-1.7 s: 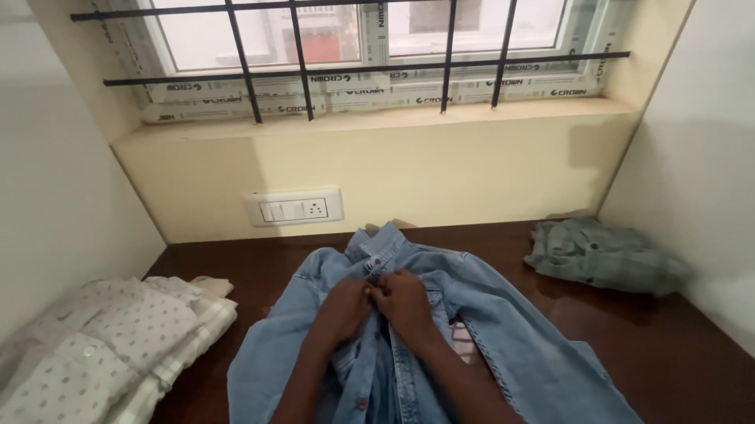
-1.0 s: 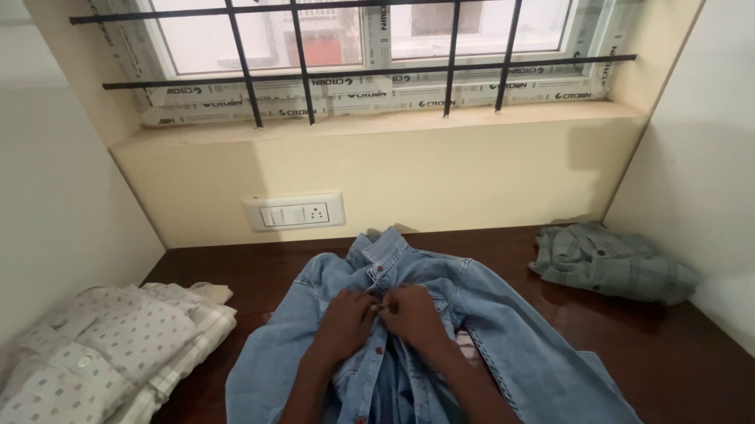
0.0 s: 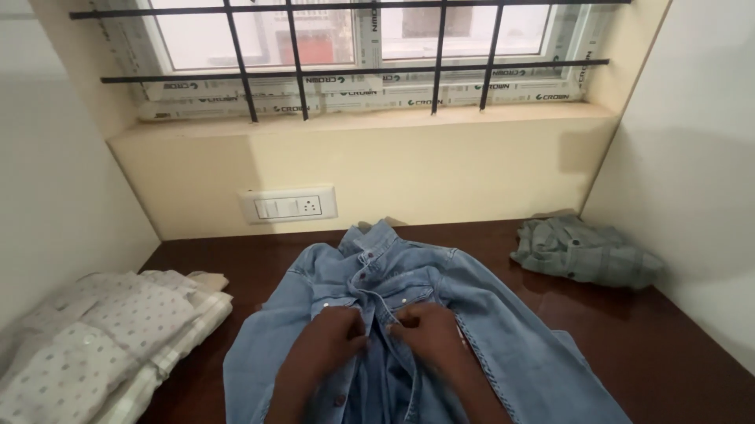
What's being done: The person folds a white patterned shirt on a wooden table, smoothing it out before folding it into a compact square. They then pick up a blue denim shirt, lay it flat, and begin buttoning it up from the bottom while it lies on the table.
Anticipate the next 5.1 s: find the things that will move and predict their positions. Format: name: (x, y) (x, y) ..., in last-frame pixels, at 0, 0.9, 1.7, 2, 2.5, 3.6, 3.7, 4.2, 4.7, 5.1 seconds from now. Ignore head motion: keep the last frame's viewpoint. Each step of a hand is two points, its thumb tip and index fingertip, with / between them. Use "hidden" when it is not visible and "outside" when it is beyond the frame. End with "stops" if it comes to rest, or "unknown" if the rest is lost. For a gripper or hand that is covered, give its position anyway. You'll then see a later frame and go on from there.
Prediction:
left hand: (365, 344)/(358, 337) (375, 285)/(371, 283) (373, 287)/(367, 285) (372, 288)/(369, 284) (370, 288)/(367, 290) (373, 295)/(371, 289) (373, 294)/(373, 287) (372, 292)/(367, 286) (363, 284)/(358, 284) (358, 281)/(362, 275)
right hand: (392, 331)/(401, 324) (390, 277)/(397, 279) (385, 286)/(377, 286) (387, 285)/(376, 287) (382, 288)/(375, 290) (377, 294)/(379, 284) (378, 292)/(380, 283) (378, 289)/(381, 281) (374, 290)/(377, 281) (376, 280)/(371, 269)

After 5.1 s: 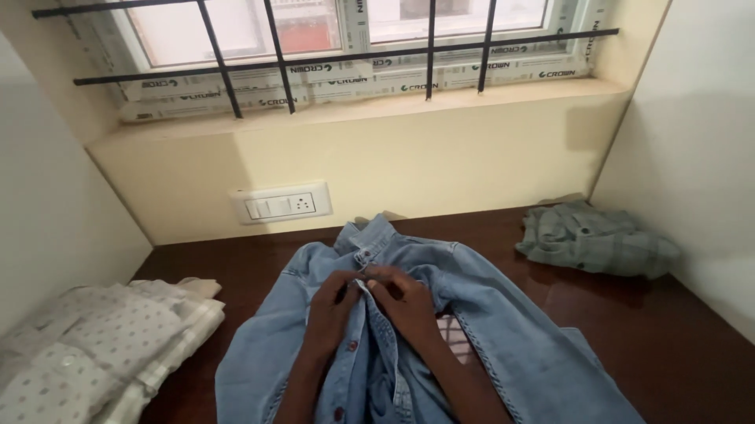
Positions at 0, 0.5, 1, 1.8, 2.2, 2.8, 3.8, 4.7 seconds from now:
left hand: (357, 285)/(361, 278) (367, 294)/(366, 287) (364, 291)/(358, 273) (340, 248)/(341, 252) (354, 261)/(356, 258) (359, 271)/(360, 268) (363, 278)/(364, 275) (361, 271)/(357, 264)
right hand: (376, 283)/(370, 271) (378, 296)/(377, 284) (390, 289)/(393, 286) (383, 242)/(393, 245) (380, 254)/(373, 263) (371, 265)/(370, 262) (369, 273)/(371, 263) (368, 270)/(368, 265)

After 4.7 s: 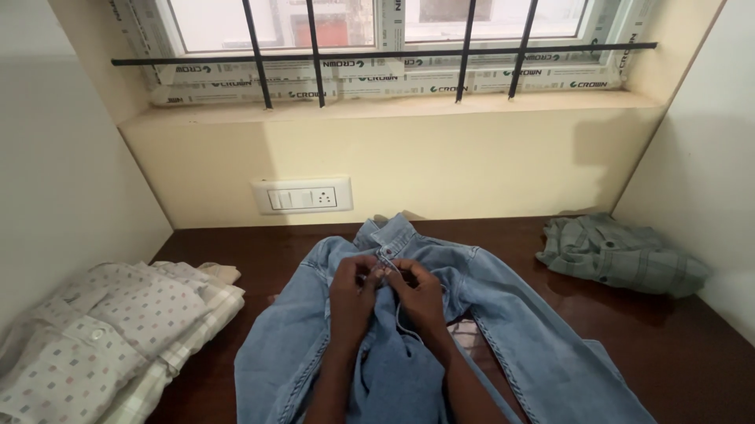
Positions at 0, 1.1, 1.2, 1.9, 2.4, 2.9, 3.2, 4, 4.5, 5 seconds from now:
left hand: (381, 272)/(377, 265) (373, 273)/(370, 268) (371, 273)/(368, 267) (374, 275)/(376, 263) (371, 276)/(374, 268) (375, 270)/(380, 271) (372, 271)/(381, 274) (361, 269)/(370, 279) (377, 279)/(380, 272) (375, 273)/(376, 267)

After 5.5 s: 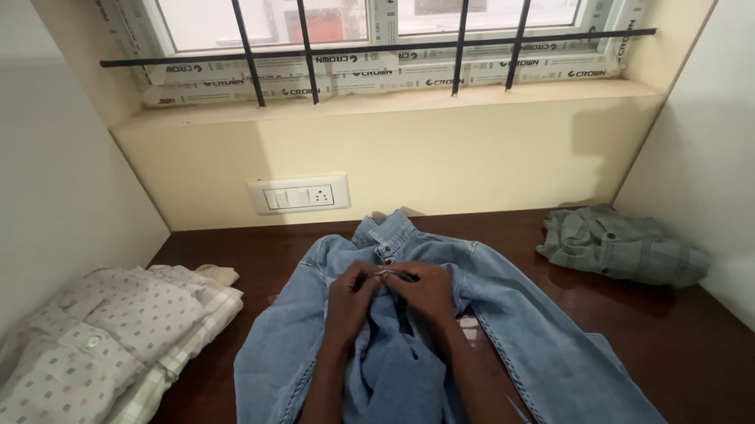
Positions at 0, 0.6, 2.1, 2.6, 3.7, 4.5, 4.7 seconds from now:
left hand: (375, 275)/(380, 273) (377, 281)/(387, 265) (368, 259)/(376, 273) (373, 259)/(383, 260) (369, 275)/(371, 272) stops
right hand: (387, 276)/(388, 266) (389, 276)/(390, 275) (402, 272)/(401, 264) (398, 255)/(391, 258) (406, 274)/(396, 276) (397, 290)/(391, 275) (402, 297)/(387, 270)

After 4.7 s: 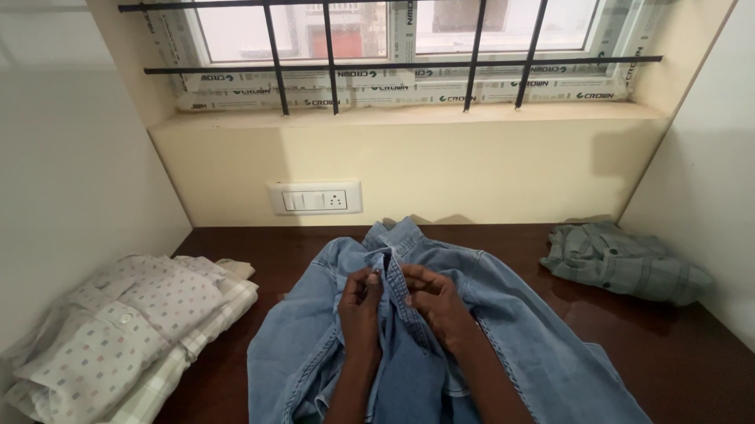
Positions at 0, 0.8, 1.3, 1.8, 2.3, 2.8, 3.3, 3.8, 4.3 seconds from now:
left hand: (374, 274)/(380, 274) (375, 276)/(382, 274) (379, 277)/(386, 277) (388, 278)/(391, 285) (387, 279)/(388, 290) (385, 281)/(391, 284) (383, 282)/(390, 292) (391, 276)/(388, 266) (393, 277)/(388, 276)
right hand: (410, 298)/(397, 272) (423, 277)/(414, 268) (415, 273)/(408, 276) (404, 278)/(411, 273) (400, 282)/(408, 278) (399, 283)/(400, 273) (394, 291)/(397, 275) (399, 285)/(405, 270) (401, 276)/(404, 267)

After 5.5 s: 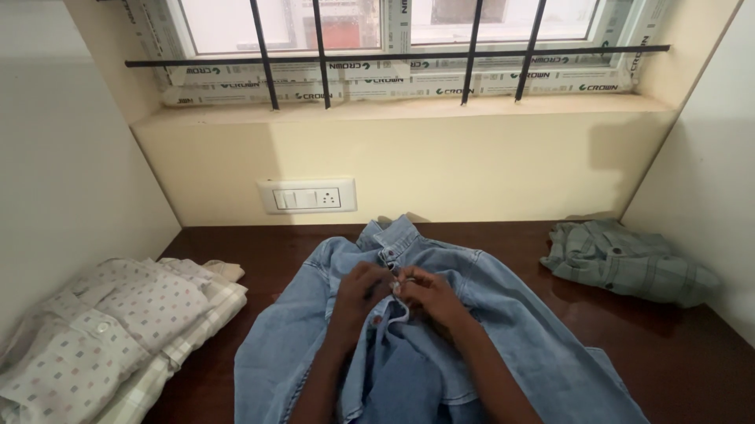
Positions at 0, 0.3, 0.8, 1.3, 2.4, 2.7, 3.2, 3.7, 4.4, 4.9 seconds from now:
left hand: (387, 286)/(387, 278) (376, 273)/(371, 264) (389, 327)/(374, 324) (375, 284)/(377, 295) (388, 286)/(392, 290) (394, 288)/(389, 267) (400, 292)/(399, 278) (397, 285)/(394, 278) (395, 288)/(396, 280) (387, 282)/(392, 285)
right hand: (398, 287)/(397, 284) (398, 269)/(405, 269) (404, 305)/(414, 308) (406, 291)/(403, 288) (396, 293)/(399, 276) (400, 292)/(405, 278) (405, 287)/(417, 270) (407, 287)/(424, 264) (404, 288)/(418, 272) (392, 292)/(405, 273)

